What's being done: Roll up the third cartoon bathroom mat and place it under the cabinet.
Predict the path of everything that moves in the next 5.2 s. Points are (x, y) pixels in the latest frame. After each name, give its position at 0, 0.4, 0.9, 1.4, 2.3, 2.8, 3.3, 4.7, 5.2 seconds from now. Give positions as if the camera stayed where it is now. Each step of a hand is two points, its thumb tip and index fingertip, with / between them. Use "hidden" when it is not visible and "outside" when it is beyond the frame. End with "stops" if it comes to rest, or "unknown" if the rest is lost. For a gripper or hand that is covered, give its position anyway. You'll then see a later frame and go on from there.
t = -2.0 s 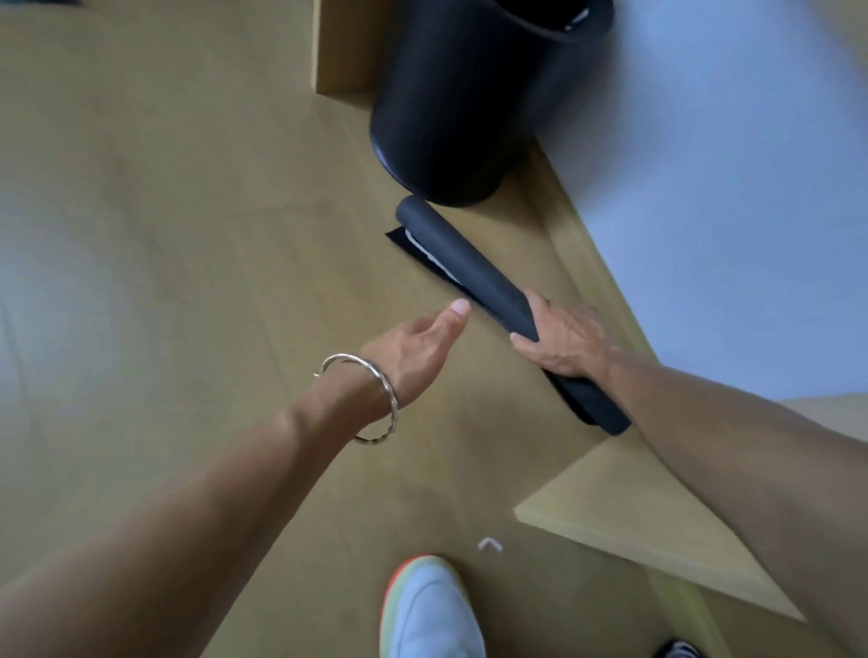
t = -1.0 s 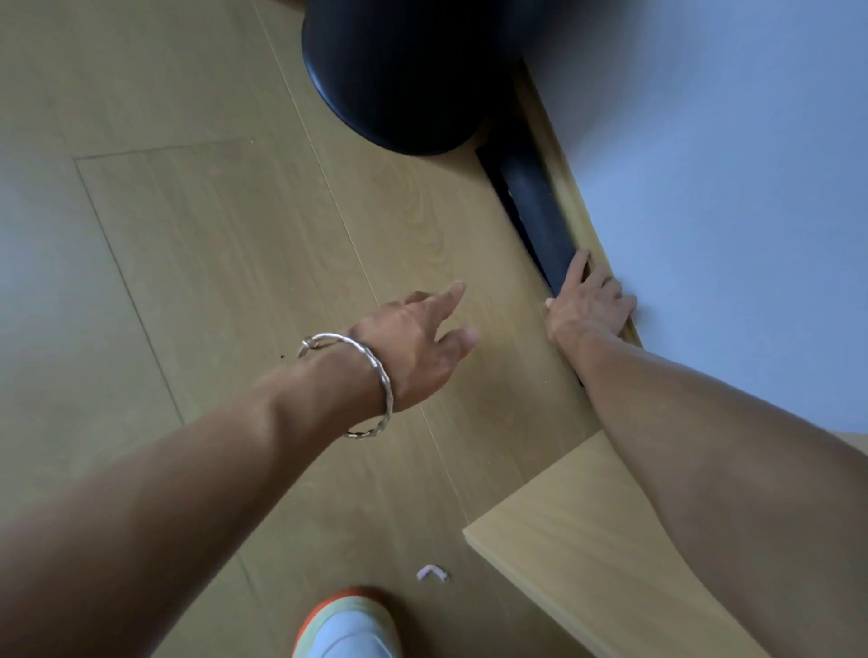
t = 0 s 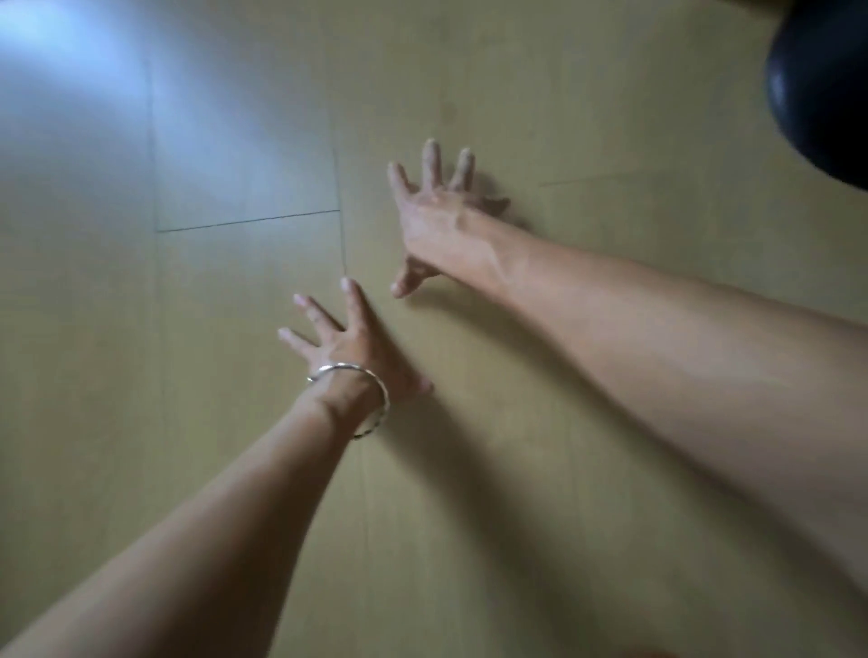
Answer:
left hand: (437, 386)/(347, 278) (425, 380)/(349, 268) (389, 365)/(350, 283) (224, 60)/outside (224, 84)/outside (209, 50)/outside (126, 76)/(137, 40) (159, 84)/(149, 46) (166, 98)/(182, 84)
right hand: (393, 273)/(400, 161) (399, 243)/(391, 141) (395, 277)/(389, 145) (368, 181)/(401, 153) outside outside outside outside (236, 98)/(214, 60)

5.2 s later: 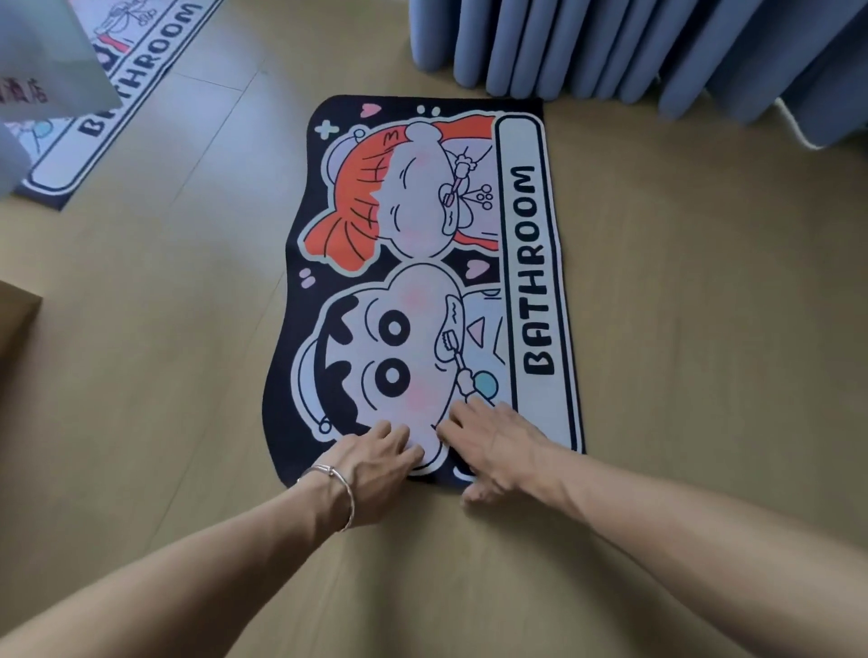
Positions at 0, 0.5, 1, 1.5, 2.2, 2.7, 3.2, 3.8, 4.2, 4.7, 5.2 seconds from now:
left hand: (398, 466)/(411, 443) (384, 455)/(400, 446) (386, 434)/(415, 419) (406, 439)/(414, 429) (402, 445)/(412, 432) (398, 419)/(408, 412) (397, 428)/(408, 409) (406, 433)/(422, 422) (422, 451)/(421, 425) (403, 408)/(413, 399) (374, 424)/(424, 387)
right hand: (457, 487)/(445, 429) (480, 468)/(478, 461) (507, 446)/(489, 433) (484, 445)/(477, 433) (509, 476)/(510, 459) (495, 426)/(491, 421) (510, 442)/(506, 429) (492, 437)/(489, 427) (481, 434)/(489, 420) (495, 422)/(485, 405) (497, 414)/(483, 398)

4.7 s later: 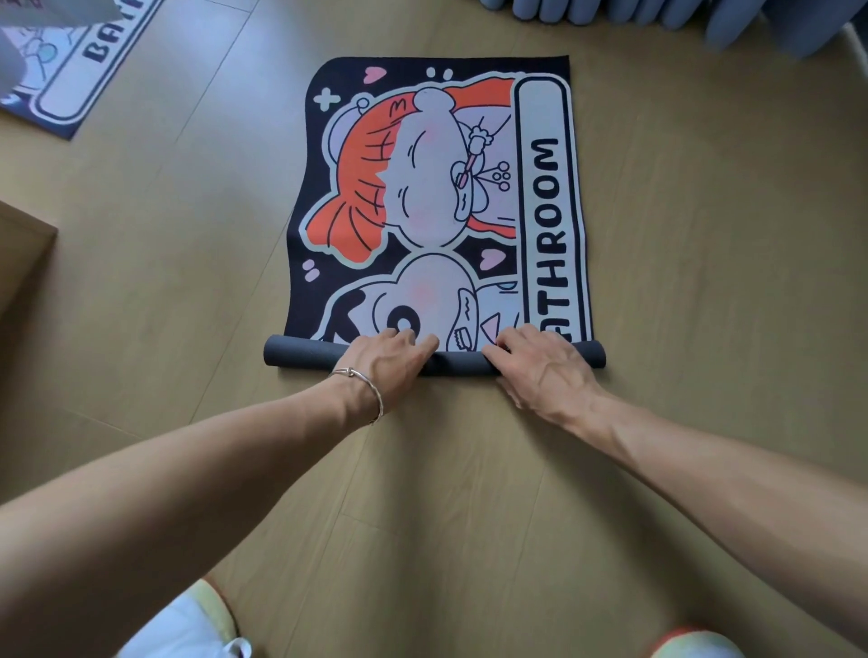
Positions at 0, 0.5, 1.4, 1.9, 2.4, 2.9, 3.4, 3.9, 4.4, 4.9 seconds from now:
cartoon bathroom mat with dark backing: (437, 224) (436, 224) (428, 239) (443, 255) (433, 260) (435, 263) (436, 271) (438, 286) stops
left hand: (411, 349)/(421, 341) (382, 364)/(432, 330) (405, 382)/(436, 342) (426, 384)/(435, 376) (436, 390)/(440, 367) (428, 386)/(437, 371) (433, 412)/(438, 378) (420, 400)/(442, 373) (415, 386)/(442, 353) (423, 401)/(441, 372)
right hand: (503, 366)/(493, 351) (504, 359)/(491, 343) (487, 374)/(473, 355) (478, 387)/(479, 383) (470, 392)/(479, 376) (477, 392)/(476, 370) (473, 401)/(474, 378) (466, 418)/(469, 385) (470, 400)/(472, 375) (477, 391)/(479, 376)

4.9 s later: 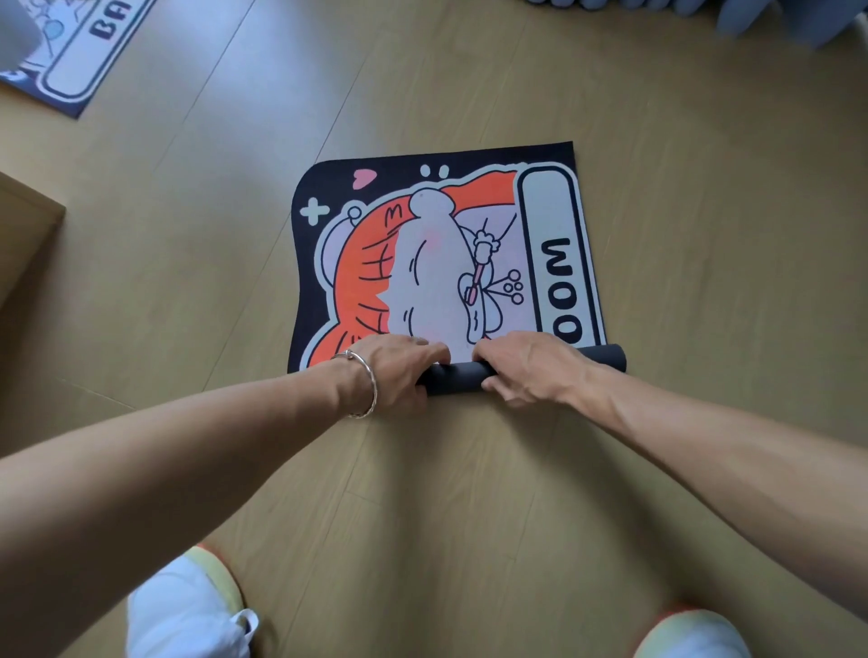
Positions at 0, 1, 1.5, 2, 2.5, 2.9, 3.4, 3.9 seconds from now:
cartoon bathroom mat with dark backing: (445, 271) (445, 274) (448, 292) (437, 311) (437, 312) (441, 325) (443, 319) (443, 312)
left hand: (428, 382)/(446, 355) (438, 382)/(447, 341) (425, 380)/(446, 345) (441, 418)/(449, 374) (438, 410)/(438, 368) (436, 401)/(437, 359) (439, 376)/(444, 345) (445, 368)/(441, 331)
right hand: (482, 374)/(483, 359) (475, 370)/(477, 346) (485, 397)/(480, 371) (481, 404)/(477, 369) (481, 395)/(473, 357) (480, 418)/(476, 371) (477, 395)/(480, 350) (486, 355)/(486, 336)

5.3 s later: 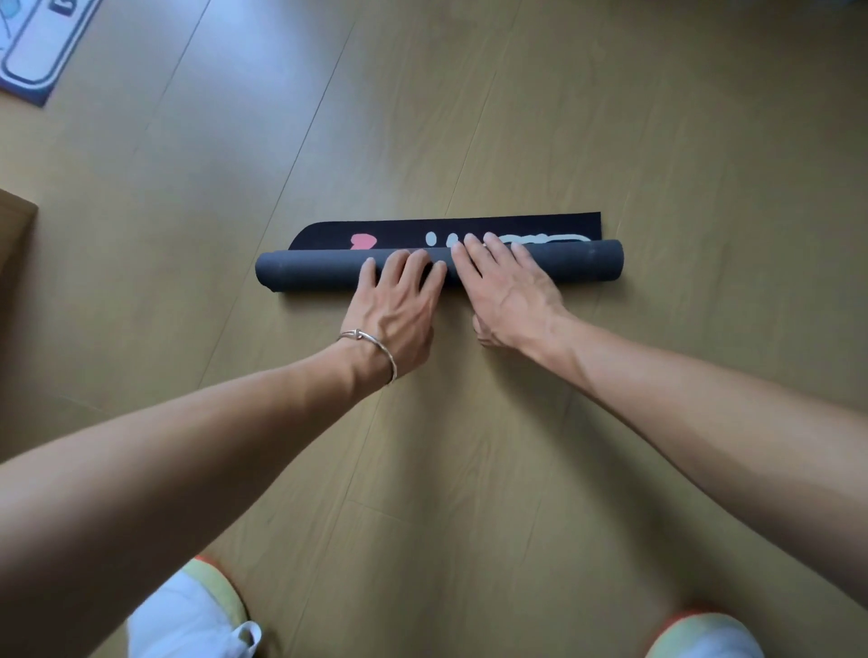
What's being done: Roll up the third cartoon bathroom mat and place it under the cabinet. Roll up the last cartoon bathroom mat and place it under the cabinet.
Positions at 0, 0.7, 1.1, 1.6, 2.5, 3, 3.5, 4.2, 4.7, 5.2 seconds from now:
cartoon bathroom mat with dark backing: (441, 262) (441, 238) (450, 271) (553, 230) outside outside outside hidden hidden hidden
left hand: (414, 321)/(429, 269) (423, 239)/(428, 199) (437, 285)/(428, 247) (566, 212)/(535, 205) outside outside outside/(866, 306) (567, 360)/(551, 250) (558, 354)/(554, 235) (538, 275)/(560, 233)
right hand: (475, 306)/(457, 232) (472, 282)/(459, 214) (481, 302)/(465, 259) (566, 190)/(577, 221) outside outside outside (586, 250)/(610, 161) (596, 227)/(595, 144) (596, 238)/(593, 129)

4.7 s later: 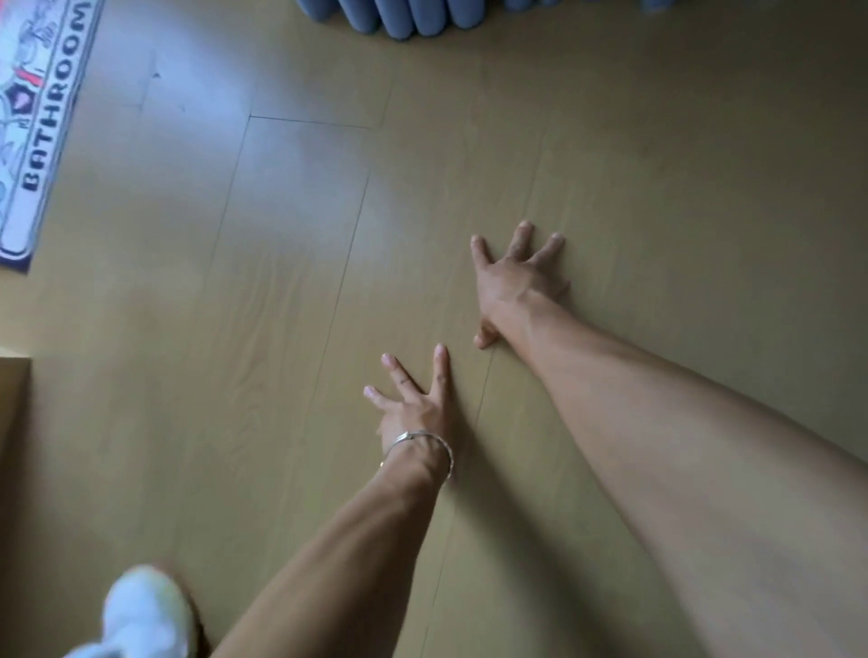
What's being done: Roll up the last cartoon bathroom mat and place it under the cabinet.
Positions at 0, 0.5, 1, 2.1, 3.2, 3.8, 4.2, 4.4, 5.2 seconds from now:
cartoon bathroom mat with dark backing: (34, 109) (34, 109) (34, 109) (34, 109) outside outside (18, 85) (18, 86) (1, 90)
left hand: (447, 465)/(432, 343) (412, 392)/(441, 337) (226, 201)/(213, 122) (208, 174)/(169, 103) (141, 177)/(140, 135) (158, 167)/(156, 161) (161, 167)/(147, 190) (172, 156)/(157, 189) (148, 148)/(130, 141)
right hand: (485, 321)/(477, 231) (477, 341)/(470, 217) (488, 268)/(478, 225) outside (55, 157)/(56, 164) (78, 139)/(80, 154) (146, 101)/(148, 113) (138, 101)/(149, 108) (135, 76)/(120, 66)

